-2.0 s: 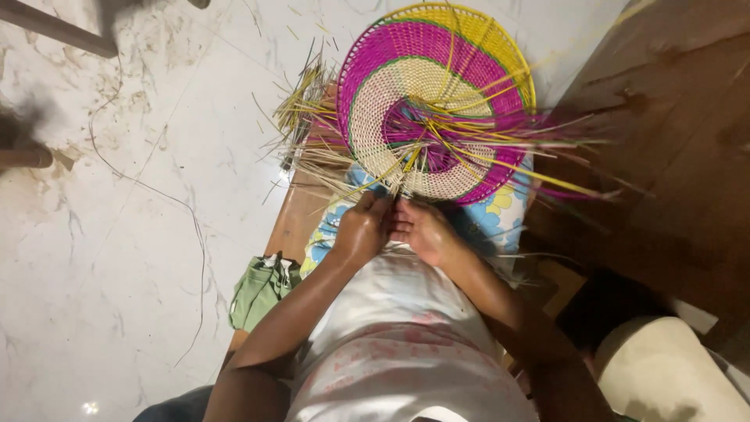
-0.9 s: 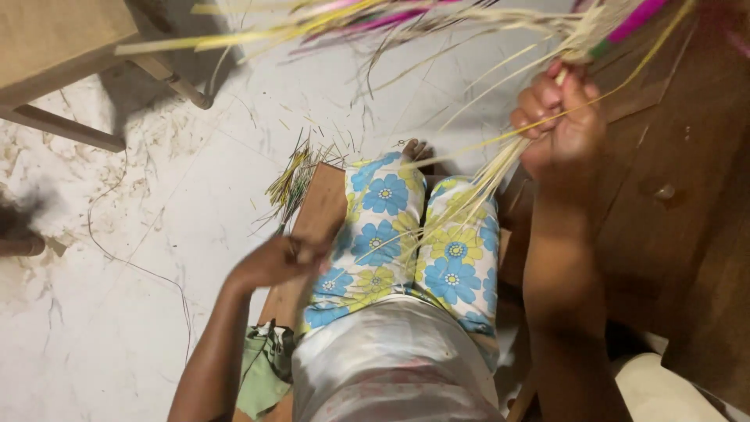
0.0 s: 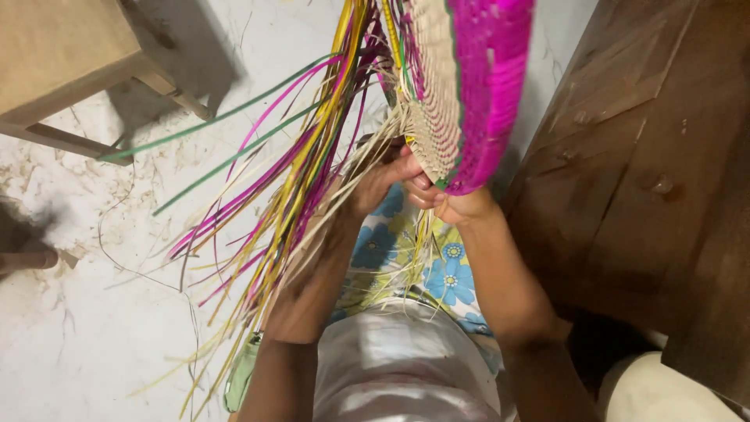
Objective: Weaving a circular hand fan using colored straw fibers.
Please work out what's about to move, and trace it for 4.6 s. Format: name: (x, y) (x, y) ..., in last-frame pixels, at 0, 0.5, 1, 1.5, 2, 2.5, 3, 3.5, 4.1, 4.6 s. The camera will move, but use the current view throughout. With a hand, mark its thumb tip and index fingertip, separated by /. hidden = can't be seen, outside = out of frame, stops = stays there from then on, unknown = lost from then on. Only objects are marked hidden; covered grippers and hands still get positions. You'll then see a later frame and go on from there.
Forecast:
round woven straw fan, magenta, yellow and cream: (457, 82) (208, 16) (381, 24) (432, 41) (444, 58) (441, 59) (388, 46) (329, 38) (426, 44) (448, 129)
left hand: (431, 153)/(429, 163) (275, 42)/(290, 44) (313, 103)/(318, 96) (359, 128)/(358, 112) (365, 136)/(364, 120) (362, 132)/(361, 117) (333, 124)/(336, 109) (285, 92)/(290, 74) (347, 105)/(366, 76) (398, 182)/(396, 192)
right hand: (422, 156)/(414, 177) (418, 208)/(424, 222) (523, 105)/(508, 111) (356, 116)/(378, 121) (366, 130)/(379, 122) (368, 133)/(382, 124) (410, 155)/(412, 151) (513, 175)/(545, 92) (495, 115)/(488, 100) (630, 131)/(696, 39)

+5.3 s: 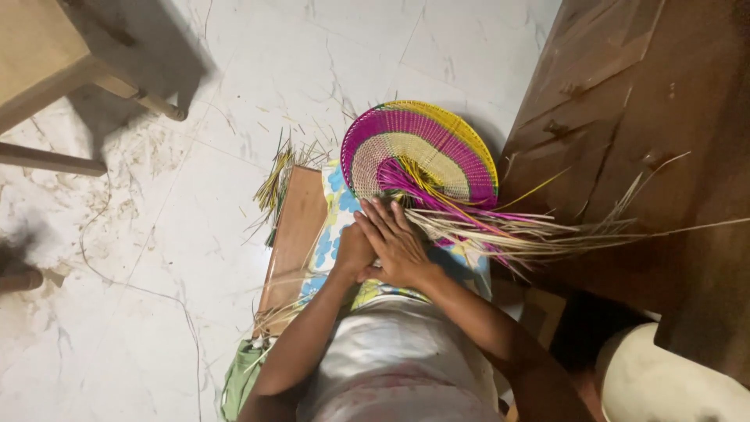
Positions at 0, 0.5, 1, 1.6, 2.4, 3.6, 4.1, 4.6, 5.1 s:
round woven straw fan, magenta, yellow and cream: (420, 159) (415, 156) (408, 164) (405, 166) (405, 163) (406, 168) (411, 178) stops
left hand: (381, 227)/(379, 234) (382, 233)/(380, 229) (376, 237)/(375, 237) (286, 343)/(299, 335) (354, 211)/(355, 213) (400, 223)/(417, 190) (409, 160)/(409, 151) (401, 137)/(358, 109) (412, 218)/(428, 199)
right hand: (353, 282)/(355, 213) (388, 238)/(383, 200) (380, 240)/(372, 214) (370, 243)/(376, 219) (371, 238)/(383, 228) (384, 243)/(387, 229) (400, 257)/(397, 251) (406, 259)/(396, 250) (406, 261)/(397, 255)

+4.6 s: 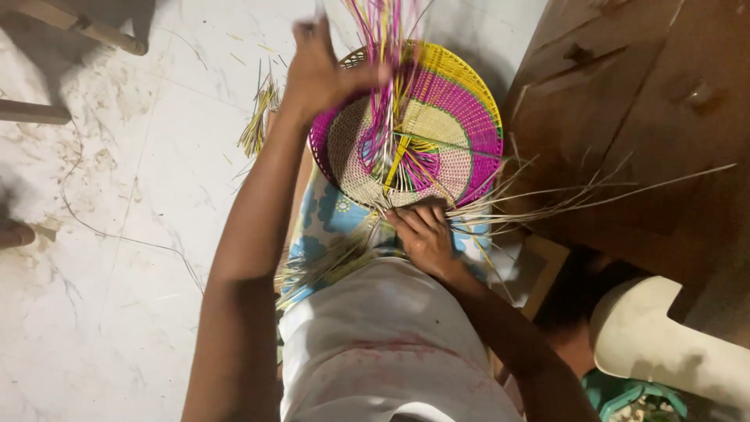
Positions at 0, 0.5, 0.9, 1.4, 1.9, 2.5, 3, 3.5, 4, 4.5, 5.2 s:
round woven straw fan, magenta, yellow and cream: (407, 127) (408, 126) (413, 126) (406, 127) (409, 130) (410, 132) (408, 134) (408, 134) (408, 135) (411, 131) (385, 120)
left hand: (389, 80)/(334, 41) (405, 174)/(424, 151) (377, 40)/(376, 50) (401, 120)/(394, 96) (398, 228)/(404, 200) (378, 179)/(385, 181) (389, 212)/(393, 188) (359, 175)/(359, 171) (163, 183)/(146, 186) (361, 213)/(355, 202) (387, 245)/(382, 250)
right hand: (398, 223)/(387, 212) (397, 225)/(388, 218) (397, 226)/(388, 221) (399, 221)/(394, 210) (404, 237)/(413, 218) (382, 210)/(392, 181) (387, 200)/(396, 201) (403, 195)/(412, 181) (535, 248)/(552, 242) (501, 216)/(529, 202) (423, 212)/(429, 216)

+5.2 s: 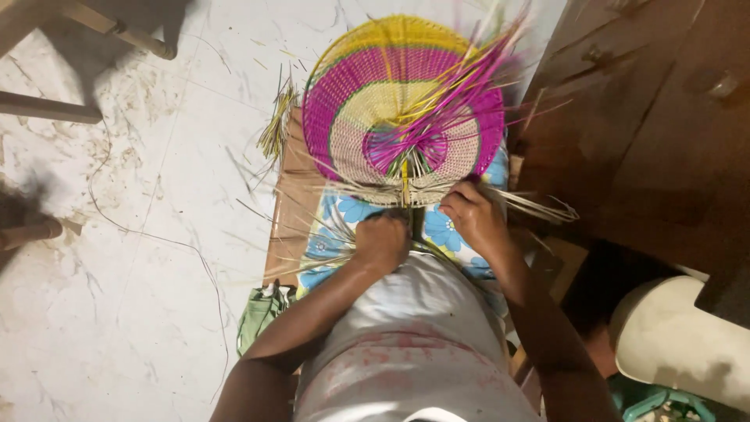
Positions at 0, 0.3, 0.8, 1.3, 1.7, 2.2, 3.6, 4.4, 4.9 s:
round woven straw fan, magenta, yellow and cream: (404, 111) (422, 123) stops
left hand: (403, 235)/(397, 241) (404, 240)/(398, 246) (391, 259)/(373, 236) (294, 296)/(284, 283) (390, 201)/(389, 197) (394, 232)/(412, 210) (402, 213)/(391, 214) (381, 200)/(387, 199) (414, 204)/(412, 185)
right hand: (440, 203)/(446, 206) (439, 223)/(446, 221) (415, 211)/(432, 198) (400, 198)/(414, 208) (417, 196)/(416, 198) (409, 200)/(415, 204) (391, 254)/(392, 256) (475, 217)/(470, 228) unknown

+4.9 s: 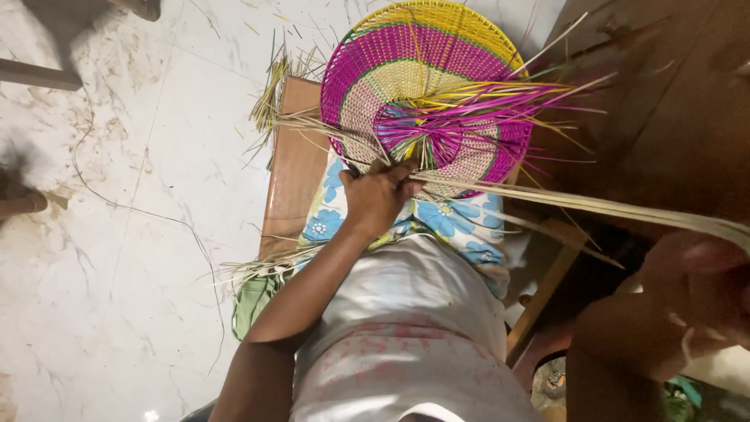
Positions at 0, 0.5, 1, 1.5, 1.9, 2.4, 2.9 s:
left hand: (418, 186)/(416, 166) (432, 180)/(433, 159) (457, 146)/(454, 141) (373, 163)/(369, 158) (392, 165)/(382, 165) (393, 172)/(381, 166) (388, 128)/(387, 142)

